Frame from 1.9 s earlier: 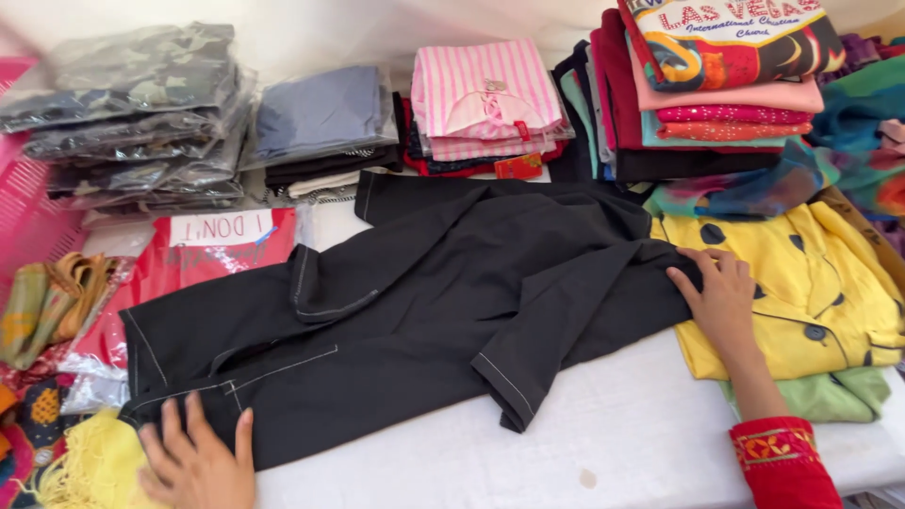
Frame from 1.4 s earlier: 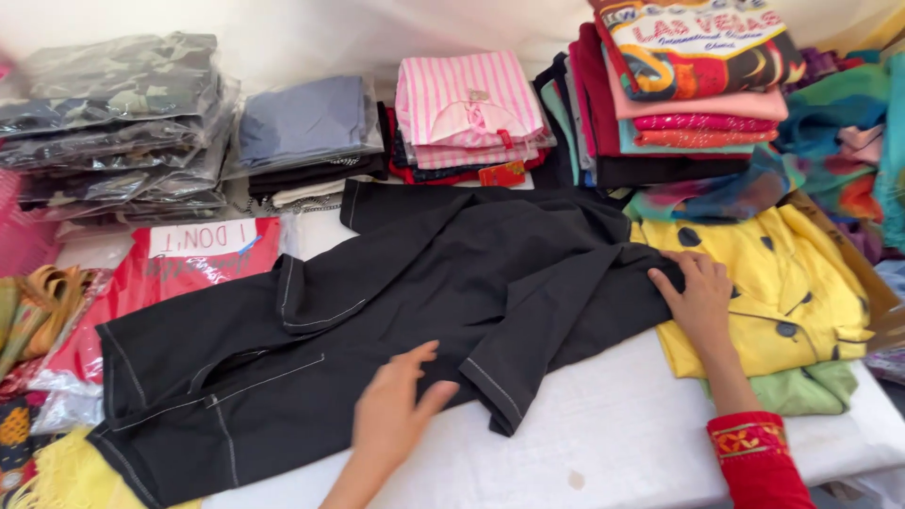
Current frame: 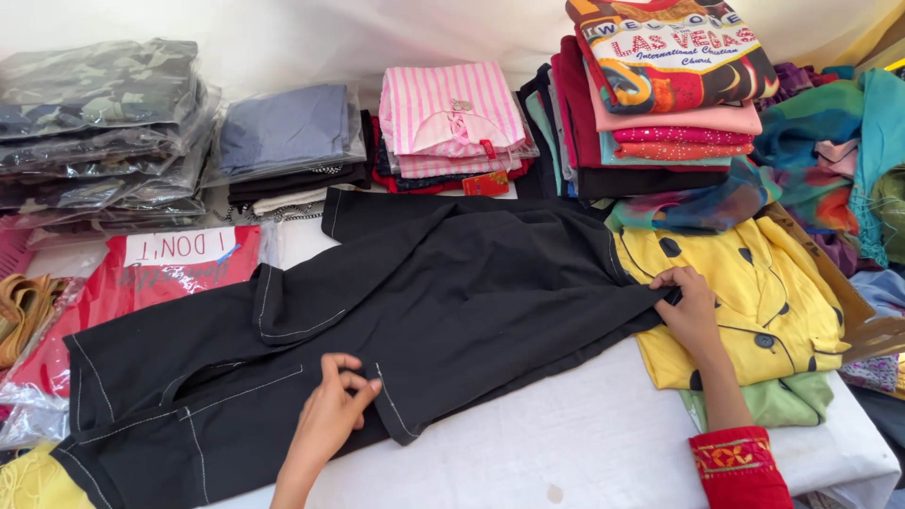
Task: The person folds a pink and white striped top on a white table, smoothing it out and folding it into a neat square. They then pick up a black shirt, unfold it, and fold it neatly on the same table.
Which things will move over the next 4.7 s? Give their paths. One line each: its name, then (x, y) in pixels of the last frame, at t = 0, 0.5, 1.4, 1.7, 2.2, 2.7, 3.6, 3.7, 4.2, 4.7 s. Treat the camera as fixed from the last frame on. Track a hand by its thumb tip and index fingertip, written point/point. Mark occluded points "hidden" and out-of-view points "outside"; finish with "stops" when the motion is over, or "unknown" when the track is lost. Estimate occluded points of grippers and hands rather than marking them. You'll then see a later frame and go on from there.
black shirt with white stitching: (396, 328) (404, 327) (399, 325) (404, 323) (414, 319) (406, 324) (421, 363) (421, 363) (422, 342) (418, 348)
left hand: (380, 381)/(352, 366) (371, 355)/(340, 330) (455, 393)/(441, 342) (463, 415)/(433, 350) (335, 456)/(350, 417) (157, 499)/(174, 452) (182, 438)/(175, 413) (294, 378)/(277, 350) (440, 327)/(414, 280) (431, 314)/(391, 264)
right hand: (654, 298)/(655, 285) (668, 308)/(658, 287) (522, 355)/(509, 310) (574, 324)/(576, 281) (643, 347)/(620, 309) (664, 337)/(646, 310) (589, 267)/(581, 256) (553, 237)/(547, 229) (529, 224)/(526, 199) (565, 228)/(589, 183)

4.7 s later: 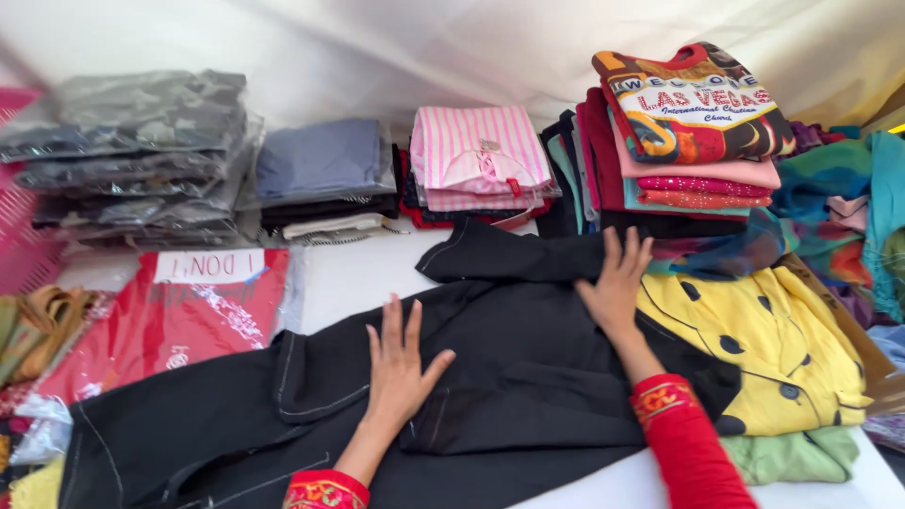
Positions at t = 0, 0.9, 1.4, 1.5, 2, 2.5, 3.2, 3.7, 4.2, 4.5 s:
black shirt with white stitching: (438, 389) (440, 397) (444, 400) (443, 396) (448, 401) (436, 393) (430, 407) (438, 401) (436, 408) (448, 408)
left hand: (451, 354)/(414, 302) (433, 272)/(401, 246) (537, 318)/(536, 316) (587, 418)/(597, 414) (662, 488)/(670, 477) (330, 420)/(326, 370) (213, 419)/(247, 372) (108, 472)/(149, 422) (354, 423)/(349, 396) (585, 396)/(549, 352)
right hand: (584, 274)/(610, 231) (549, 296)/(554, 272) (576, 286)/(574, 273) (584, 288)/(580, 273) (628, 273)/(625, 260) (611, 273)/(599, 253) (653, 268)/(640, 252) (656, 288)/(647, 273) (639, 293)/(636, 272) (645, 287)/(641, 271)

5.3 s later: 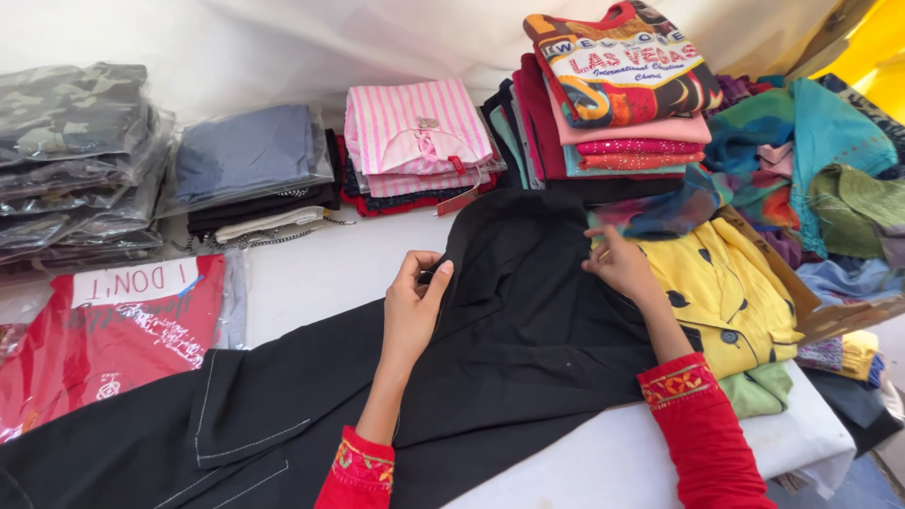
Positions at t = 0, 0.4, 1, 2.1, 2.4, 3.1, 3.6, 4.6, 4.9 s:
black shirt with white stitching: (410, 379) (401, 389) (405, 390) (398, 382) (406, 385) (397, 396) (389, 384) stops
left hand: (446, 264)/(442, 264) (509, 297)/(499, 290) (635, 444)/(627, 431) (384, 329)/(325, 306) (364, 342)/(359, 299) (321, 401)/(347, 354) (333, 373)/(344, 368) (368, 380)/(344, 359) (378, 372)/(345, 333)
right hand: (581, 268)/(592, 234) (573, 241)/(574, 195) (578, 253)/(576, 228) (557, 241)/(552, 230) (582, 253)/(577, 245) (601, 306)/(580, 286) (570, 212)/(563, 208) (571, 268)/(573, 242) (524, 296)/(515, 274)

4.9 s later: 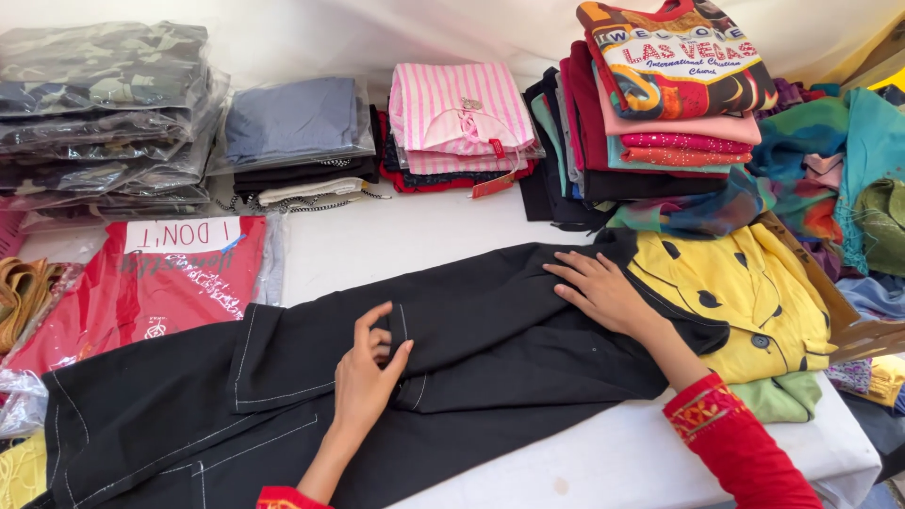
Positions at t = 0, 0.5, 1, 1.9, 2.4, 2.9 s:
left hand: (410, 350)/(381, 309) (472, 361)/(468, 318) (494, 389)/(484, 334) (270, 344)/(265, 324) (244, 298)/(234, 297) (170, 315)/(144, 299)
right hand: (560, 291)/(552, 268) (547, 243)/(550, 237) (525, 246)/(530, 220) (545, 290)/(548, 252) (513, 246)/(509, 226) (506, 257)/(505, 240)

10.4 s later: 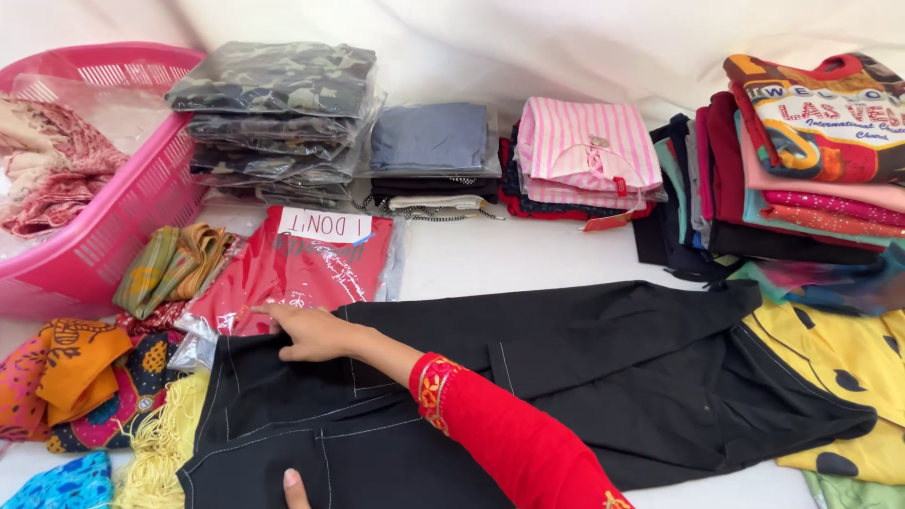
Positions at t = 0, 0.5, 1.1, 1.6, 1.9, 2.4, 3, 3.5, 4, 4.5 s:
black shirt with white stitching: (516, 389) (576, 379) (617, 373) (606, 370) (606, 370) (599, 373) (595, 373) (581, 377) (636, 356) (678, 363)
right hand: (283, 356)/(250, 303) (415, 289)/(397, 277) (539, 251)/(512, 262) (513, 344)/(512, 301) (509, 349)/(512, 307) (505, 351)/(511, 309) (507, 351)/(513, 309) (506, 352)/(512, 310) (625, 282)/(583, 284) (770, 350)/(757, 311)

